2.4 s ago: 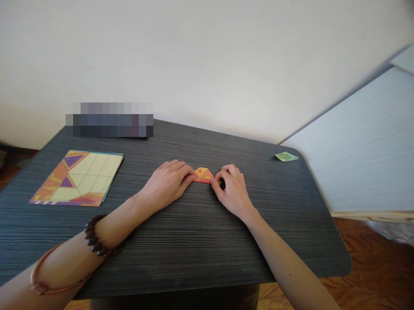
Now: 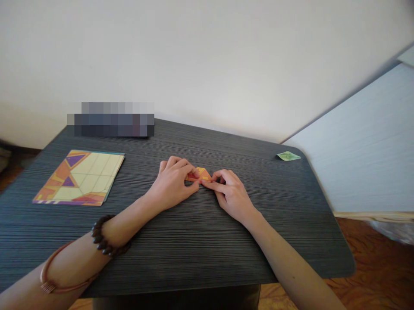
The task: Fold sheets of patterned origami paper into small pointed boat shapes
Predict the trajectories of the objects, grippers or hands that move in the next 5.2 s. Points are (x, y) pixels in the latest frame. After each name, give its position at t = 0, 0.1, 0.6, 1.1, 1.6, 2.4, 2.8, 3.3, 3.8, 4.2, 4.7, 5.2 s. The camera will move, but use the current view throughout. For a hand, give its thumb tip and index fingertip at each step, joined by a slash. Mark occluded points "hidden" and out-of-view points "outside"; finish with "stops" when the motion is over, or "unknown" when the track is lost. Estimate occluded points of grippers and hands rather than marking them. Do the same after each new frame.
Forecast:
left hand: (199, 182)/(197, 179) (197, 181)/(197, 179) (190, 178)/(196, 178) (180, 177)/(194, 178) (194, 179)/(193, 178) (190, 179)/(194, 178) (195, 180)/(197, 166) (195, 179)/(197, 179) (195, 175)/(197, 175) (199, 181)/(199, 180) (200, 180)/(203, 178) (201, 183)/(205, 182)
right hand: (214, 187)/(200, 183) (214, 186)/(200, 184) (215, 186)/(201, 184) (215, 186)/(201, 184) (211, 185)/(201, 182) (221, 185)/(206, 176) (207, 188)/(207, 172) (214, 183)/(212, 182) (213, 184)/(212, 181) (214, 183)/(213, 180) (217, 181)/(214, 179) (216, 181)/(211, 177)

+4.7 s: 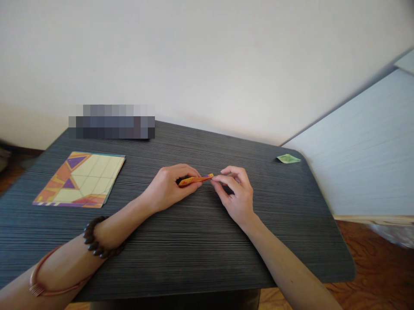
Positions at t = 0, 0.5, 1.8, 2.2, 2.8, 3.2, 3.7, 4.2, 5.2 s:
left hand: (200, 182)/(203, 181) (201, 186)/(205, 184) (199, 187)/(202, 186) (199, 187)/(202, 183) (202, 187)/(204, 186) (202, 186)/(204, 181) (198, 182)/(190, 177) (202, 187)/(196, 179) (202, 189)/(203, 186)

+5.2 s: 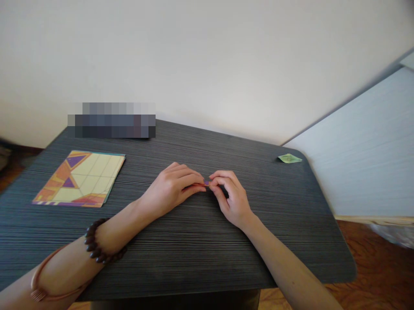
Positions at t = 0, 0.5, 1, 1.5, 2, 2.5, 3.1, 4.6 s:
orange patterned origami paper boat: (199, 184) (199, 181) (201, 183) (203, 182) (199, 177) stops
left hand: (202, 189)/(203, 186) (201, 184)/(203, 179) (200, 185)/(203, 183) (201, 185)/(203, 183) (199, 182)/(196, 173) (197, 182)/(199, 172) (196, 181)/(195, 175) (198, 183)/(200, 172)

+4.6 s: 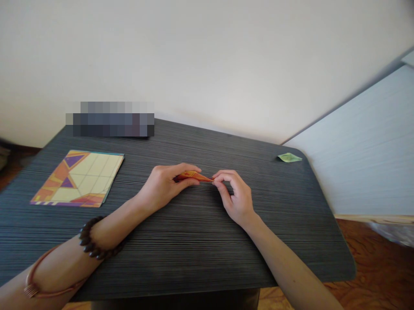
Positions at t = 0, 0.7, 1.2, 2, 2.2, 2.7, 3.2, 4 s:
orange patterned origami paper boat: (196, 176) (195, 183) (195, 183) (188, 184) stops
left hand: (197, 182)/(199, 171) (202, 187)/(203, 186) (202, 187)/(205, 184) (203, 187)/(204, 192) stops
right hand: (219, 183)/(216, 183) (213, 187)/(210, 186) (213, 186)/(211, 183) (212, 191)/(207, 190) (213, 192)/(208, 190) (212, 189)/(211, 193) (211, 190)/(210, 194) (210, 192)/(208, 195)

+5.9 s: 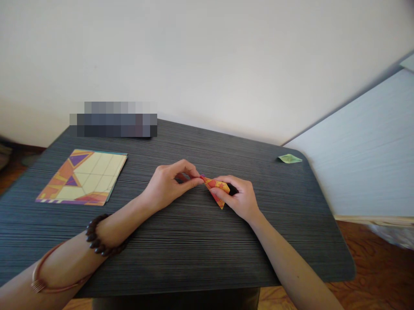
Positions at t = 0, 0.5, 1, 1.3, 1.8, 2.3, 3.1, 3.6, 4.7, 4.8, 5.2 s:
orange patterned origami paper boat: (217, 190) (219, 188) (220, 184) (220, 183) (219, 184) (219, 185) (217, 181) (217, 182) (211, 171) stops
left hand: (201, 180)/(196, 177) (203, 179)/(202, 177) (201, 180)/(199, 176) (199, 178)/(198, 177) (200, 179)/(200, 176) (199, 180)/(201, 175) (199, 177)/(199, 174) (199, 178)/(200, 175) (189, 168)/(191, 166) stops
right hand: (213, 192)/(213, 184) (211, 196)/(210, 183) (216, 187)/(214, 186) (216, 187)/(214, 186) (216, 186)/(214, 187) (216, 187)/(213, 186) (214, 185)/(214, 181) (212, 188)/(215, 179) (221, 184)/(231, 173) (225, 182)/(233, 174) (230, 179)/(230, 176)

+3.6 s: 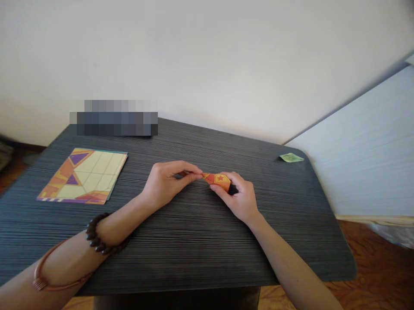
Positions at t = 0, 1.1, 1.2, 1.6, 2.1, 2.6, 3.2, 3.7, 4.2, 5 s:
orange patterned origami paper boat: (218, 181) (211, 170) (212, 170) (212, 171) (211, 169) (210, 171) stops
left hand: (200, 176)/(200, 174) (189, 167)/(192, 165) (190, 167)/(192, 166) (191, 169)/(193, 167) (196, 167)/(193, 162) (195, 165)/(192, 164) stops
right hand: (213, 187)/(216, 178) (222, 183)/(232, 172) (225, 181)/(234, 173) (230, 178)/(231, 175) (232, 174)/(231, 172) (231, 174)/(228, 173) stops

